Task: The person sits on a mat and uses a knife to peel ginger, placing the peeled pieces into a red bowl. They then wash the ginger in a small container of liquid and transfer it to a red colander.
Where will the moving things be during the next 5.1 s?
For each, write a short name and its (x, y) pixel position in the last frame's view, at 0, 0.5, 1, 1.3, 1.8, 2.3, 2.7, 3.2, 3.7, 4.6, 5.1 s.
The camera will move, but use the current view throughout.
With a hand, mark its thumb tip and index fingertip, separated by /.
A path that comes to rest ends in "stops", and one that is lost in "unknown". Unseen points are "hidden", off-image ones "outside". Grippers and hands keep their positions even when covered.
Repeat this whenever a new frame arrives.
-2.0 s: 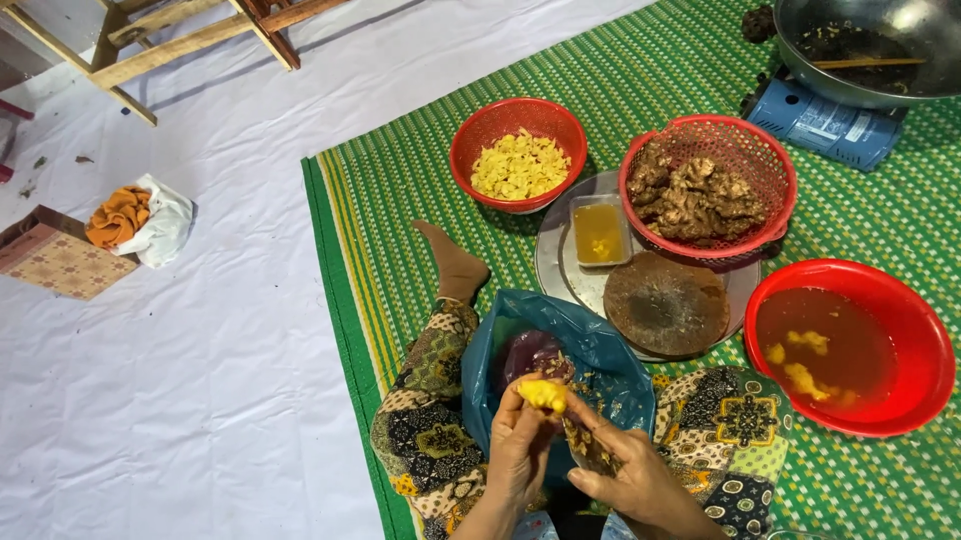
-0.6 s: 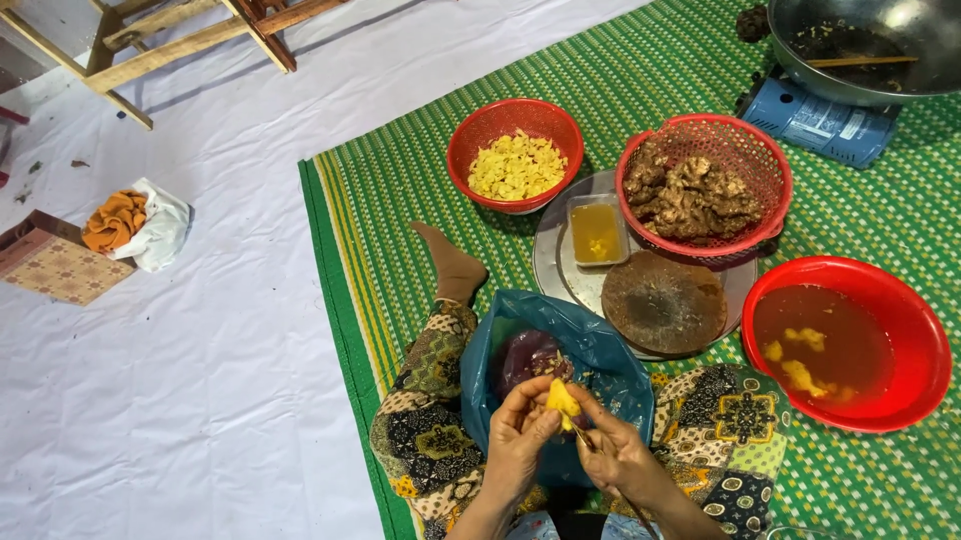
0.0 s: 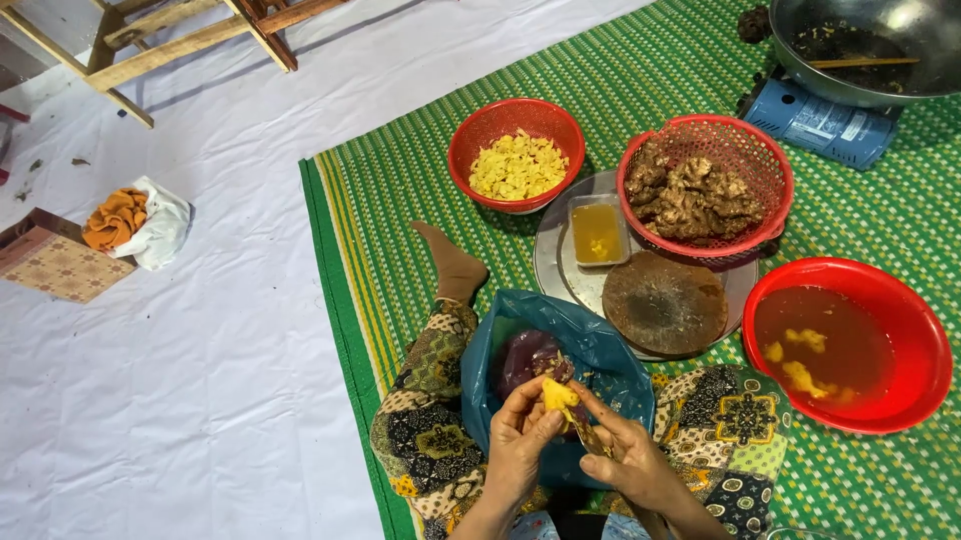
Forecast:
peeled yellow ginger piece: (559, 396) (560, 403) (544, 411) (540, 414) (536, 385) (544, 392) (549, 398) (549, 403) (544, 405) (542, 390) (545, 395)
wooden-handled kitchen knife: (592, 440) (592, 447) (578, 456) (575, 457) (579, 446) (582, 446) (583, 443) (587, 440) (591, 435) (586, 445) (587, 445)
left hand: (559, 418)/(550, 380) (562, 426)/(557, 385) (548, 430)/(554, 395) (540, 430)/(555, 399) (530, 387)/(540, 361) (540, 401)/(537, 367) (547, 419)/(541, 381) (549, 424)/(540, 387) (536, 404)/(543, 369) (547, 406)/(539, 368) (552, 413)/(543, 375)
right hand: (588, 462)/(572, 388) (590, 467)/(574, 398) (572, 479)/(558, 406) (567, 482)/(559, 415) (570, 474)/(559, 395) (570, 469)/(564, 394) (572, 466)/(565, 390) (582, 459)/(568, 409) (584, 452)/(563, 402) (573, 472)/(565, 398) (574, 470)/(564, 404)

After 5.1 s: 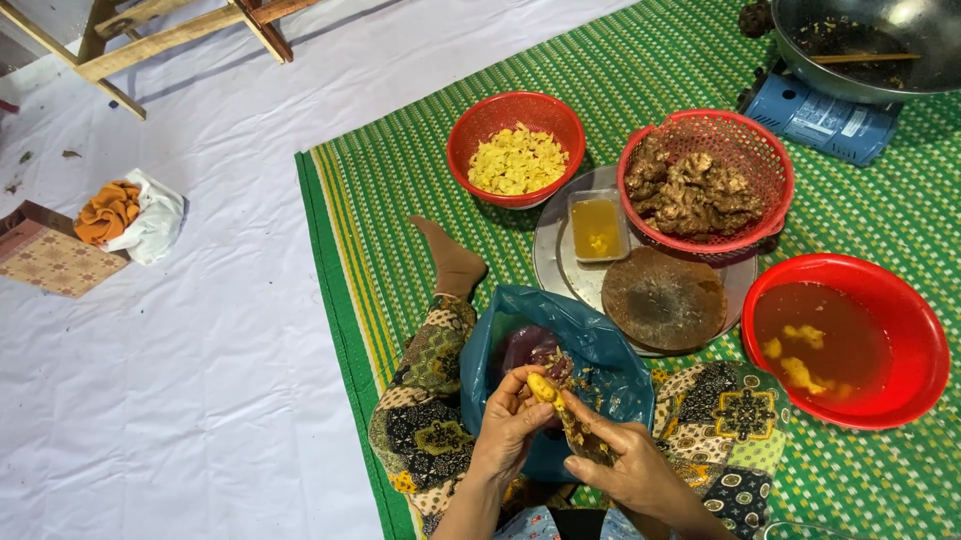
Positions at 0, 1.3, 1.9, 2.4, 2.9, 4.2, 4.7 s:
peeled yellow ginger piece: (545, 390) (556, 399) (557, 404) (555, 405) (557, 407) stops
wooden-handled kitchen knife: (587, 441) (594, 432) (604, 427) (601, 431) stops
left hand: (552, 409)/(543, 370) (559, 411)/(557, 389) (563, 419)/(556, 395) (560, 422)/(555, 394) (559, 418)/(560, 392) stops
right hand: (573, 465)/(564, 400) (577, 455)/(573, 383) (588, 447)/(576, 386) (580, 452)/(568, 395) (592, 457)/(572, 398) (598, 463)/(571, 403) (597, 459)/(572, 407)

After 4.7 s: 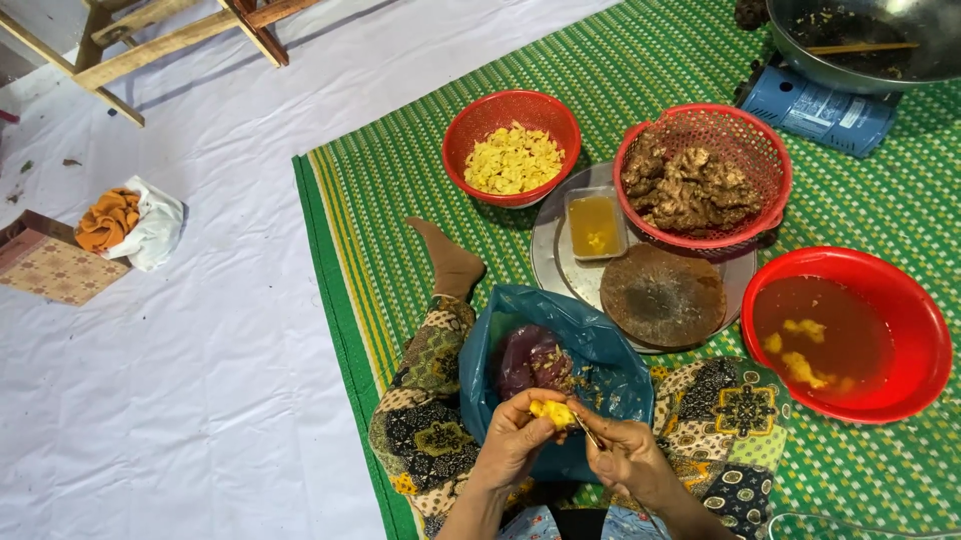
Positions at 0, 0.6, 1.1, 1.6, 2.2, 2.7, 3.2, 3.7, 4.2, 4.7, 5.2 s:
peeled yellow ginger piece: (553, 413) (554, 415) (548, 405) (551, 423) (541, 421) (580, 456) (575, 458) (575, 452) (527, 384) (531, 396) (593, 383)
wooden-handled kitchen knife: (595, 440) (594, 437) (593, 442) (595, 461) (643, 481) (626, 452) stops
left hand: (555, 424)/(561, 399) (523, 387)/(570, 393) (532, 391)/(567, 415) (537, 402)/(561, 439) (565, 428)/(563, 421) (602, 468)/(597, 457) (595, 466)/(589, 462) (597, 458)/(594, 445) (556, 378)/(533, 376) (540, 395)/(547, 395) (569, 399)/(570, 377)
right hand: (596, 459)/(571, 407) (604, 446)/(571, 408) (587, 456)/(572, 385) (566, 468)/(562, 398) (569, 407)/(584, 366) (554, 410)/(564, 369) (575, 358)/(583, 360) (564, 410)/(563, 373) (592, 431)/(578, 443) (561, 410)/(568, 370) (587, 401)/(584, 382)

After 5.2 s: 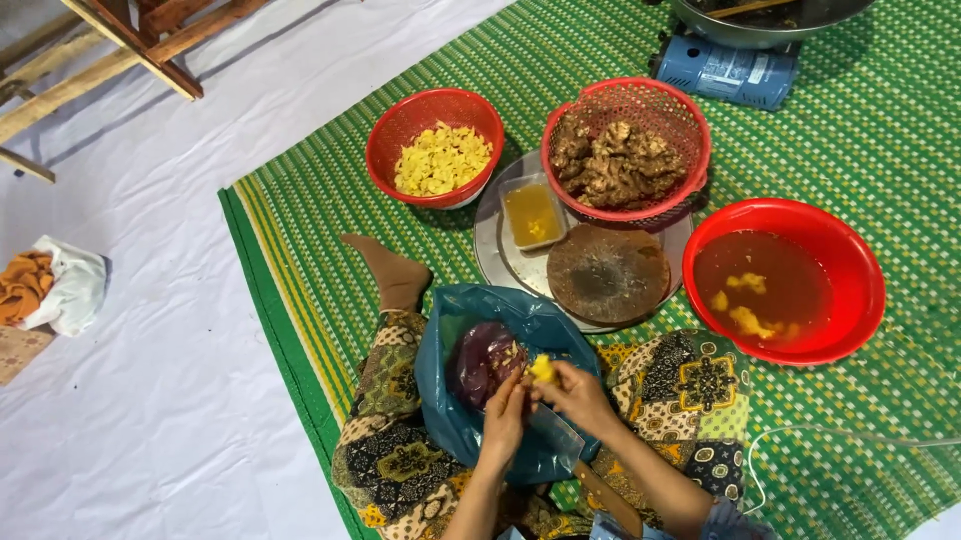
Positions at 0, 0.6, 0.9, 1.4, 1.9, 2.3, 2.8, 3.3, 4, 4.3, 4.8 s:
peeled yellow ginger piece: (541, 369) (744, 306) (735, 295) (720, 292) stops
wooden-handled kitchen knife: (562, 438) (562, 438) (562, 438) (562, 438) (528, 434) (527, 442) (544, 414) (535, 321) (529, 342) (540, 343) (546, 311)
left hand: (521, 389)/(521, 368) (523, 406)/(507, 375) (499, 420)/(500, 376) (483, 406)/(469, 379) (473, 415)/(420, 381) (436, 418)/(412, 381) (423, 414)/(406, 374) (416, 408)/(402, 376) (407, 421)/(390, 386) (476, 389)/(461, 363) (452, 376)/(450, 345)
right hand: (539, 388)/(534, 370) (735, 309)/(751, 318) (739, 303)/(766, 285) (577, 435)/(570, 410) (582, 470)/(569, 417) (594, 463)/(583, 424) (602, 427)/(607, 382) (584, 347)/(593, 346) (578, 350)/(595, 358) (584, 371)/(598, 370) (595, 358)/(607, 369)

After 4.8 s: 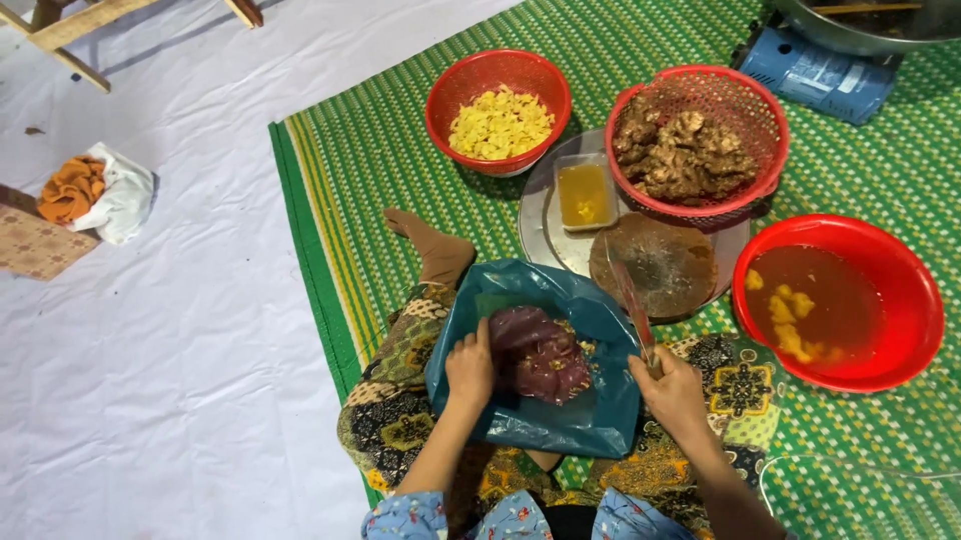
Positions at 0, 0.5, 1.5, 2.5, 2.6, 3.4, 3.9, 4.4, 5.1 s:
wooden-handled kitchen knife: (632, 305) (603, 305) (611, 308) (629, 300) (628, 299) (614, 311) (536, 333) (612, 342) (616, 330)
blue plastic bag of peelings: (536, 357) (533, 359) (529, 360) (536, 360) (534, 360) (533, 358) (529, 351) (492, 329) (194, 403)
left hand: (480, 351)/(483, 320) (507, 361)/(499, 332) (551, 376)/(560, 377) (545, 360)/(525, 345) (554, 345)/(547, 351) (468, 376)/(410, 345) (571, 423)/(524, 342) (461, 343)/(465, 328) (176, 424)/(169, 413)
right hand: (632, 360)/(643, 373) (607, 356)/(621, 373) (605, 359)/(615, 372) (625, 361)/(632, 370) (624, 359)/(631, 368) (615, 362)/(622, 374) (556, 391)/(564, 399) (604, 375)/(599, 363) (616, 384)/(613, 373)

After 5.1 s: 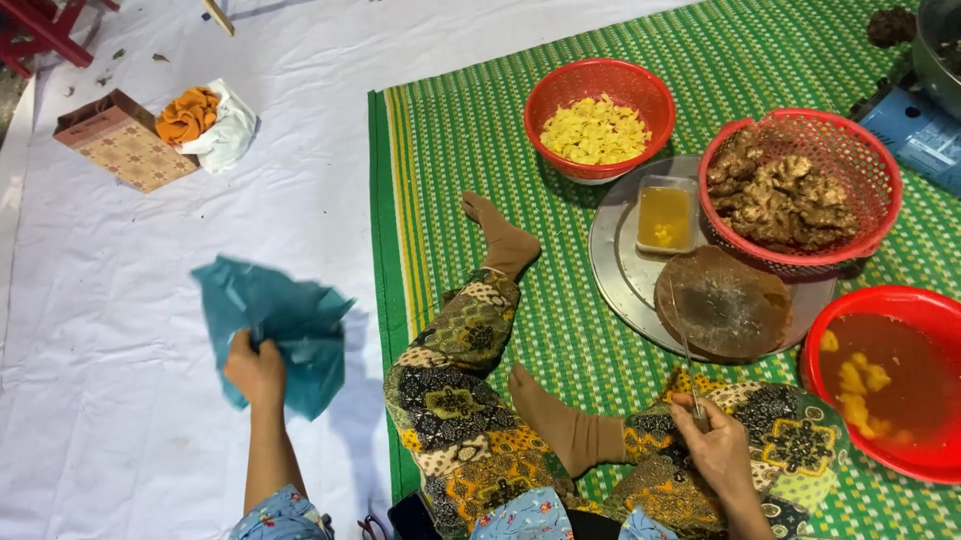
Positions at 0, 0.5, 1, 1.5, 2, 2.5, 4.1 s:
wooden-handled kitchen knife: (688, 360) (717, 362) (901, 448) outside outside outside (946, 406)
blue plastic bag of peelings: (275, 330) (281, 393) (279, 388) (279, 388) (279, 388) (279, 388) hidden
left hand: (261, 344)/(256, 333) (274, 407)/(226, 399) (398, 346)/(374, 327) (441, 347)/(433, 352) (476, 394)/(463, 388) (515, 419)/(498, 412) (772, 405)/(795, 438)
right hand: (677, 414)/(675, 403) (713, 431)/(711, 421) (841, 516)/(845, 501) outside outside outside (911, 462)/(897, 457)

